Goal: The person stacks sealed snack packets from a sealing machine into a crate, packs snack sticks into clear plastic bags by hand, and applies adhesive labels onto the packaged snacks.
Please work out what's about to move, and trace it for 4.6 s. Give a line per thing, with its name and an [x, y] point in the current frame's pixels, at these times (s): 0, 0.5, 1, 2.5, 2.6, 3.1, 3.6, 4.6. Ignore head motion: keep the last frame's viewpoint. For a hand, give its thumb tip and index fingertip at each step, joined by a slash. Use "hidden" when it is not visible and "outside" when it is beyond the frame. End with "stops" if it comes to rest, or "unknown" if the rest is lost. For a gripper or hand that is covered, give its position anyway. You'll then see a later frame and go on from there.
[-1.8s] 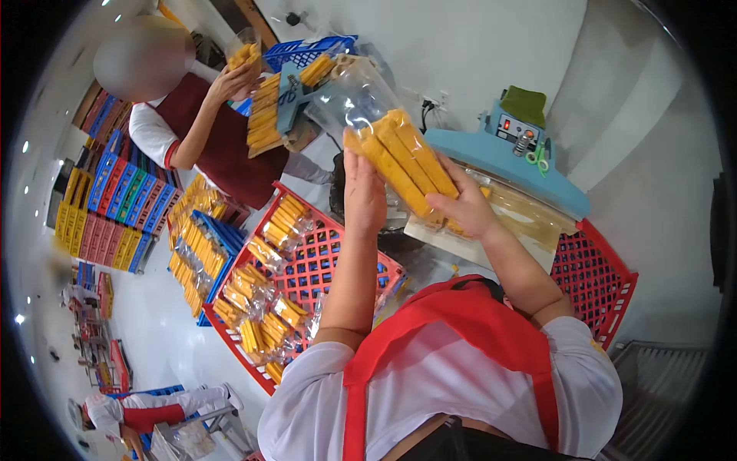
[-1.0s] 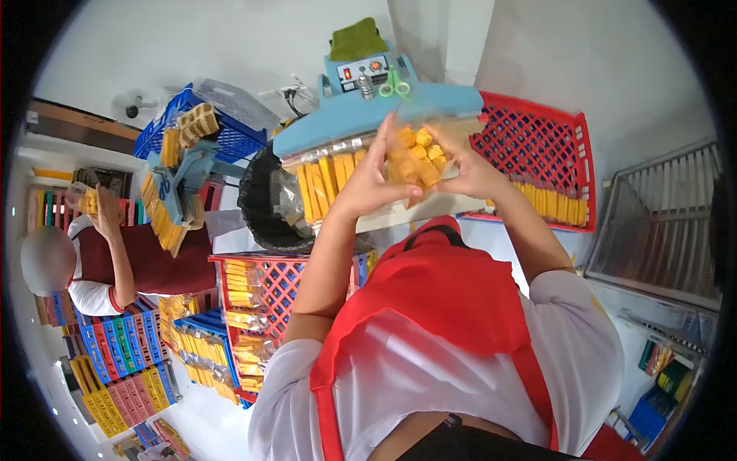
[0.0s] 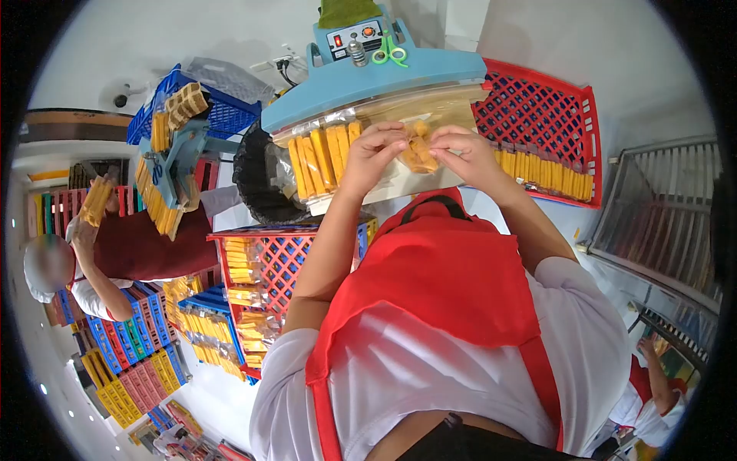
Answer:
clear bag of yellow snack sticks: [418, 148] [420, 93] [301, 93] [276, 148] [276, 149] [279, 147] stops
left hand: [404, 151]/[405, 133] [370, 112]/[417, 115] [261, 124]/[273, 88] [221, 169]/[233, 127] [221, 176]/[232, 129] [226, 182]/[235, 136] [222, 153]/[239, 121] [225, 159]/[253, 113]
right hand: [439, 153]/[431, 143] [475, 60]/[467, 55] [467, 90]/[449, 76] [444, 136]/[427, 100] [445, 140]/[428, 103] [437, 135]/[423, 100] [421, 113]/[407, 89] [342, 180]/[329, 158]

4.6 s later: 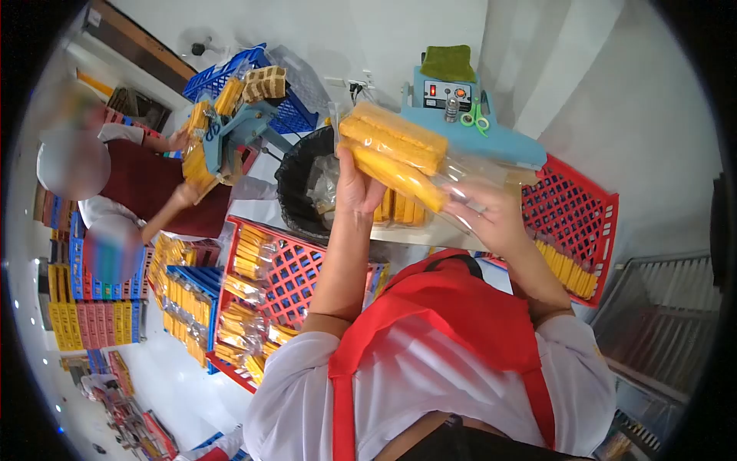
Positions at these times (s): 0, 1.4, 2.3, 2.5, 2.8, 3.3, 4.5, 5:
clear bag of yellow snack sticks: [398, 158] [386, 151] [399, 192] [384, 199] [392, 191] [403, 186] [410, 188] [415, 166]
left hand: [338, 148]/[372, 122] [324, 151]/[355, 115] [333, 195]/[334, 147] [310, 203]/[313, 147] [329, 188]/[329, 143] [339, 173]/[350, 151] [361, 179]/[363, 151] [375, 158]/[397, 158]
right hand: [448, 211]/[444, 189] [444, 173]/[441, 140] [466, 213]/[459, 179] [492, 218]/[487, 183] [514, 194]/[508, 170] [497, 207]/[490, 183] [473, 208]/[464, 196] [480, 178]/[471, 177]

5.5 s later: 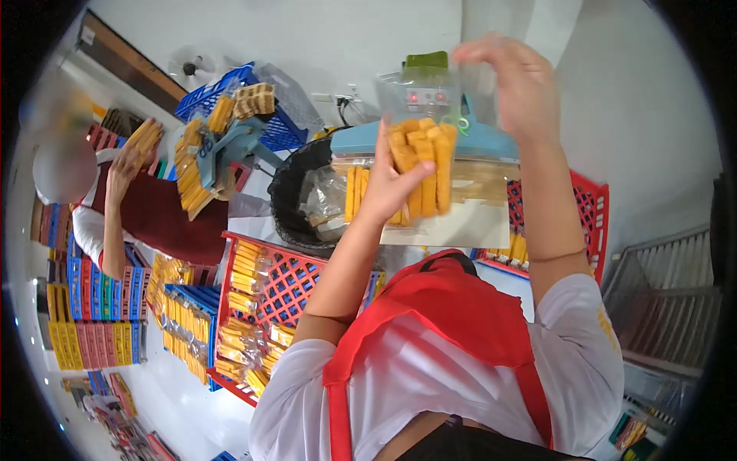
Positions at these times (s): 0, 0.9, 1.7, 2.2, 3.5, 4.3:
clear bag of yellow snack sticks: [423, 159] [451, 153] [457, 176] [472, 208] [462, 219] [457, 221]
left hand: [429, 163]/[398, 119] [429, 154]/[417, 131] [444, 162]/[444, 160] [451, 173]/[455, 175] [449, 182]/[453, 180] [454, 191]/[457, 183]
right hand: [479, 52]/[461, 55] [464, 159]/[473, 126] [471, 165]/[470, 162] [480, 177]/[478, 181] [469, 180]/[475, 180] [465, 188]/[460, 188]

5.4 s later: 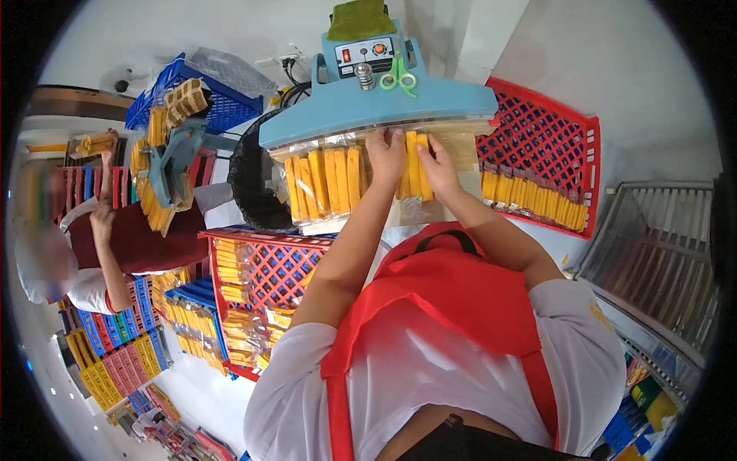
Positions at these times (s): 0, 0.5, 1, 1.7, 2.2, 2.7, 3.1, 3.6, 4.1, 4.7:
clear bag of yellow snack sticks: [415, 167] [385, 169] [381, 165] stops
clear bag of yellow snack sticks: hidden hidden [294, 289] [299, 287] [243, 289] [214, 270] [234, 268] [216, 269] [207, 263] [450, 181]
left hand: [398, 135]/[383, 130] [380, 209]/[384, 185] [346, 270]/[345, 265] [312, 275]/[311, 271] [202, 305]/[204, 303] [219, 275]/[173, 264] [194, 275]/[205, 242] [189, 280]/[184, 254] [192, 261]/[202, 234] [439, 164]/[420, 130]
right hand: [419, 146]/[422, 136] [394, 142]/[402, 135] [405, 135]/[407, 134] [448, 133]/[444, 130] [274, 250]/[277, 253] [254, 262]/[241, 242] [224, 249]/[217, 231] [187, 245]/[186, 238] [174, 251]/[192, 243] [468, 162]/[478, 131]

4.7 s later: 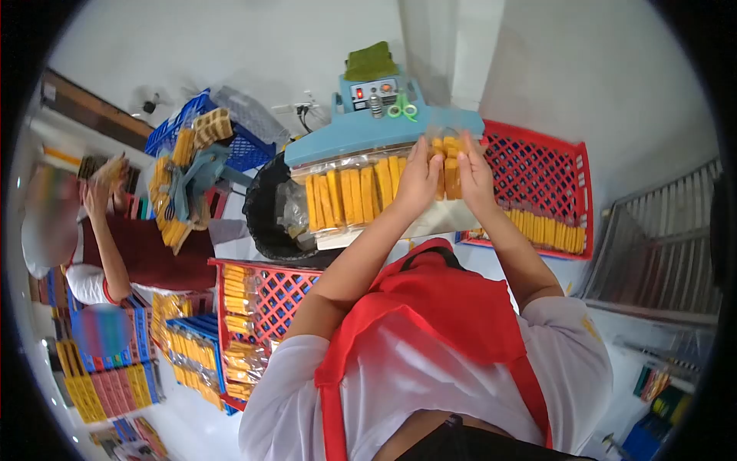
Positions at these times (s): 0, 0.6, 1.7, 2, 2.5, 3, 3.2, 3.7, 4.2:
clear bag of yellow snack sticks: [447, 161] [467, 170] [472, 189] [471, 194] [466, 193] [468, 194] [471, 191] [472, 192] [453, 178]
left hand: [438, 161]/[422, 137] [446, 150]/[445, 148] [455, 167]/[455, 169] [447, 161]/[448, 164] [447, 167]/[451, 163] [457, 168]/[459, 159] [460, 165]/[462, 154] [464, 165]/[464, 164] [441, 150]/[432, 148]
right hand: [461, 156]/[466, 133] [480, 152]/[476, 150] [478, 166]/[478, 165] [473, 158]/[475, 157] [471, 159]/[472, 159] [468, 160]/[464, 161] [470, 161]/[467, 166] [474, 161]/[472, 166] [461, 150]/[458, 153]

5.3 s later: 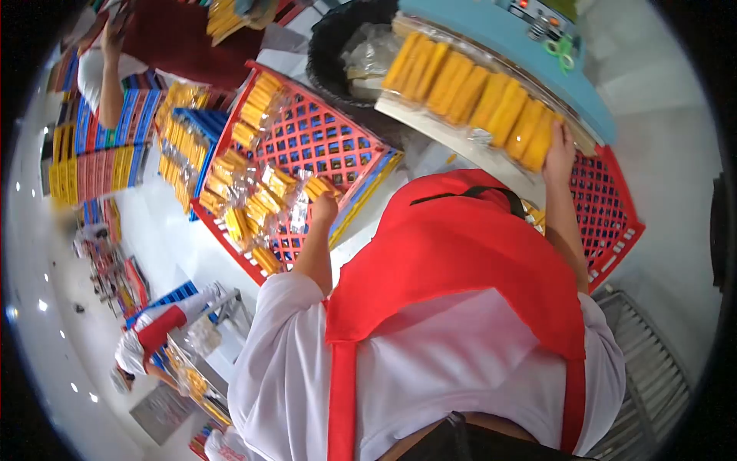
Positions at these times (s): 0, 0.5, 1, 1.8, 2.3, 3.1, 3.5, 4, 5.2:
clear bag of yellow snack sticks: [319, 190] [312, 191] [307, 181] [254, 30] [300, 14] [320, 16] [329, 46] [621, 146] [607, 197]
left hand: [334, 195]/[333, 195] [330, 215]/[320, 207] [307, 185]/[305, 177] [171, 36]/[197, 14] [262, 31]/outside [316, 54]/outside [341, 113]/outside [583, 139]/[604, 62] [603, 175]/[603, 169]
right hand: [556, 122]/[551, 116] [604, 160]/[594, 156] [571, 81]/[566, 77] [301, 50]/[287, 30] [339, 41]/[338, 10] [359, 67]/[358, 11] [368, 92]/[371, 1] [618, 160]/[655, 133] [623, 204]/[623, 197]

